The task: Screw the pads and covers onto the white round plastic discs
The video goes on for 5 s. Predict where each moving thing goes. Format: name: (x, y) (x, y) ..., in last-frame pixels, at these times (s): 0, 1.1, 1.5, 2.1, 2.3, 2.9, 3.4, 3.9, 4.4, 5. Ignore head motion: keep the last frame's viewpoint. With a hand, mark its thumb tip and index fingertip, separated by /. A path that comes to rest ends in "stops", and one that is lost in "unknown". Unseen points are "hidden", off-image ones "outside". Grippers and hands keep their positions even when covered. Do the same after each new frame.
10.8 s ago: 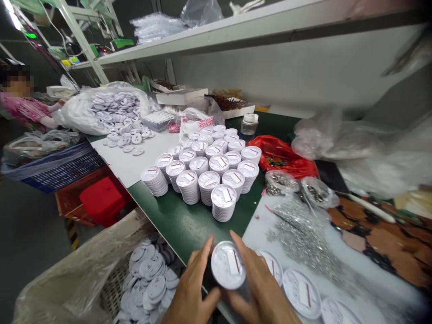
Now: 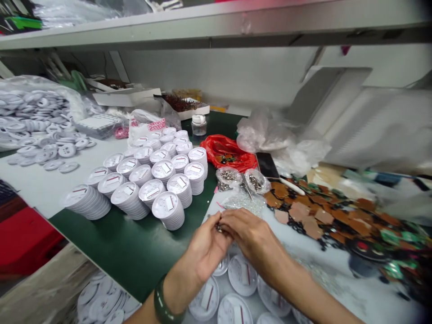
handful of small metal parts: (220, 228) (201, 269) (200, 269) (202, 271) (203, 271) (222, 284) (220, 293) hidden hidden (216, 285)
left hand: (220, 213)/(221, 212) (209, 249)/(213, 252) (207, 248)/(211, 254) (210, 249)/(214, 255) (211, 250)/(215, 255) (228, 260)/(233, 265) (227, 266)/(233, 268) (220, 261)/(224, 274) (220, 261)/(226, 276) (220, 255)/(229, 270)
right hand: (229, 224)/(217, 230) (252, 287)/(247, 267) (251, 281)/(247, 270) (251, 278)/(248, 271) (250, 278)/(248, 271) (259, 269)/(248, 260) (240, 274)/(228, 268) (232, 282)/(223, 272) (228, 267)/(221, 268) (228, 256)/(227, 270)

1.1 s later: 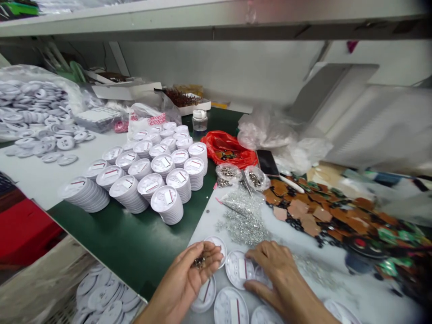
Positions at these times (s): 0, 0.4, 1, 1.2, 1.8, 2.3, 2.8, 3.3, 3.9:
handful of small metal parts: (199, 262) (198, 262) (201, 264) (201, 264) (219, 277) (218, 285) hidden hidden (213, 278)
left hand: (208, 242)/(212, 246) (206, 242)/(210, 247) (208, 243)/(212, 248) (209, 244)/(213, 249) (226, 254)/(231, 259) (225, 260)/(231, 262) (218, 255)/(222, 268) (219, 255)/(224, 270) (218, 249)/(227, 264)
right hand: (249, 281)/(245, 262) (248, 275)/(245, 265) (248, 273)/(246, 266) (247, 273)/(245, 266) (257, 263)/(247, 254) (238, 268)/(226, 262) (229, 276)/(221, 266) (226, 261)/(219, 262) (227, 250)/(225, 264)

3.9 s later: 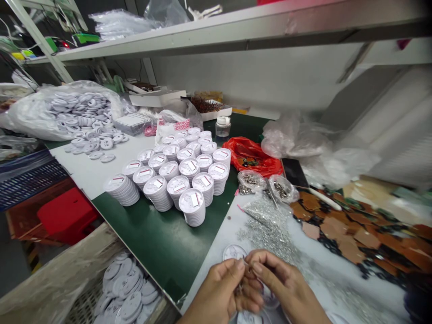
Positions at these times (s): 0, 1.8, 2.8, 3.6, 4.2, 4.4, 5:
left hand: (246, 259)/(253, 275) (236, 265)/(236, 286) (223, 252)/(233, 255) (227, 241)/(235, 252) (227, 242)/(234, 254) (228, 243)/(234, 254) (228, 247)/(238, 247)
right hand: (254, 261)/(252, 275) (246, 268)/(243, 273) (244, 251)/(235, 253) (240, 243)/(239, 256) (249, 256)/(238, 255) (246, 247)/(240, 255) (241, 256)/(235, 257)

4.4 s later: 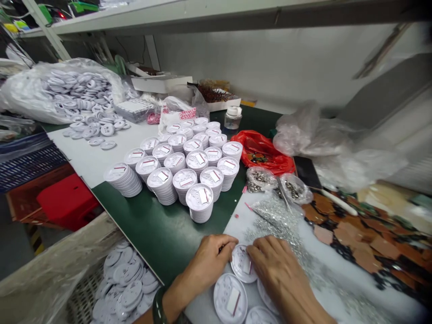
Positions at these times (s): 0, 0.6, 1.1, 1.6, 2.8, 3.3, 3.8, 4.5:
handful of small metal parts: hidden hidden hidden (239, 268) hidden (257, 290) hidden hidden
left hand: (236, 244)/(242, 256) (236, 248)/(246, 248) (236, 248)/(246, 247) (228, 238)/(252, 240) (281, 274)/(272, 295) (289, 290)/(277, 296) (283, 284)/(274, 305) (260, 269)/(259, 266)
right hand: (255, 249)/(249, 257) (251, 259)/(242, 259) (255, 259)/(244, 252) (257, 266)/(246, 257) (285, 283)/(273, 278) (288, 293)/(277, 286) (294, 303)/(279, 293) (285, 277)/(279, 280)

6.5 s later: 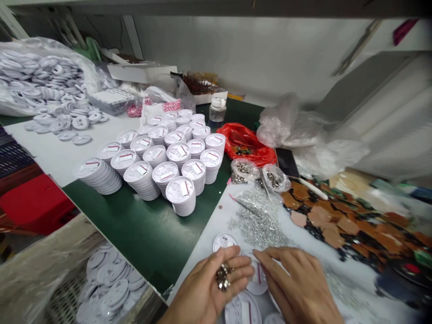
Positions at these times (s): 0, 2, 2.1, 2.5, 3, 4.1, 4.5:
handful of small metal parts: (223, 276) (262, 306) hidden hidden hidden hidden hidden
left hand: (226, 247)/(238, 251) (289, 303)/outside (296, 305)/outside (272, 279)/(266, 303) (271, 279)/(263, 305) (307, 301)/(299, 307) (302, 297)/(295, 301)

